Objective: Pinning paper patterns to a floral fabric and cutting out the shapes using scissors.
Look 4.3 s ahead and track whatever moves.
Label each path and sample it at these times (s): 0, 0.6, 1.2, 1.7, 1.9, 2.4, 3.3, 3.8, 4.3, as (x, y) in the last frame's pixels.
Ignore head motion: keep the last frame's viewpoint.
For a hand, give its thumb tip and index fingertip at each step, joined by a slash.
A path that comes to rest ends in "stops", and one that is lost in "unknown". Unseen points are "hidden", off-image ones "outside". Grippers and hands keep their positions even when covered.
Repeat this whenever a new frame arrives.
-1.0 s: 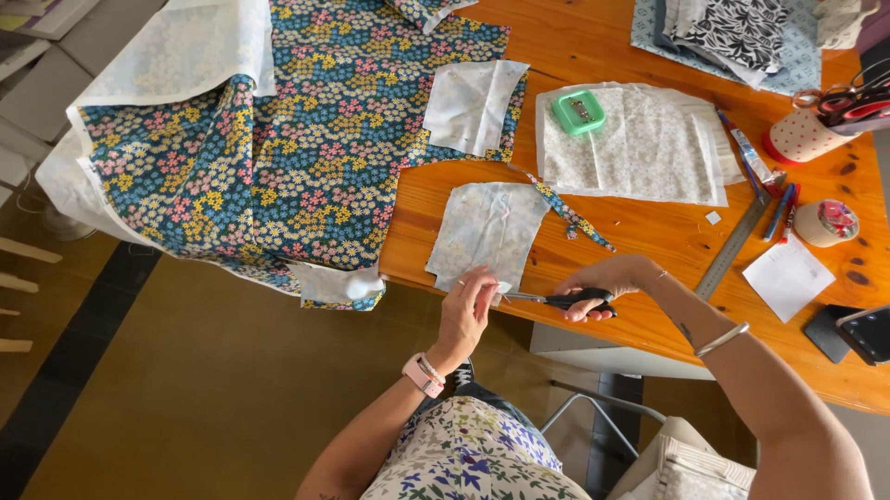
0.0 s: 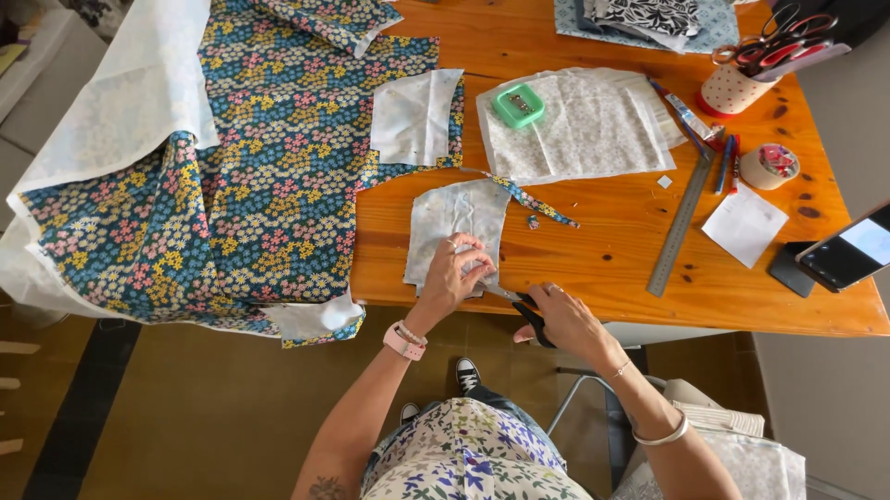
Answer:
black-handled scissors: (523, 308) (581, 310) (574, 240) (456, 216) (450, 213) (442, 174) (442, 160) (443, 164) (436, 146)
left hand: (494, 268)/(489, 268) (542, 235)/(541, 204) (458, 252)/(433, 211) (414, 175)/(432, 138) (430, 128)/(433, 98) (433, 114)/(439, 91) (431, 113)/(439, 93) (427, 107)/(437, 89) (424, 102)/(434, 84)
right hand: (518, 337)/(529, 298) (573, 341)/(590, 321) (560, 265)/(559, 244) (451, 202)/(442, 234) (446, 199)/(437, 233) (433, 166)/(435, 200) (425, 161)/(434, 187) (427, 162)/(434, 187) (424, 133)/(426, 170)

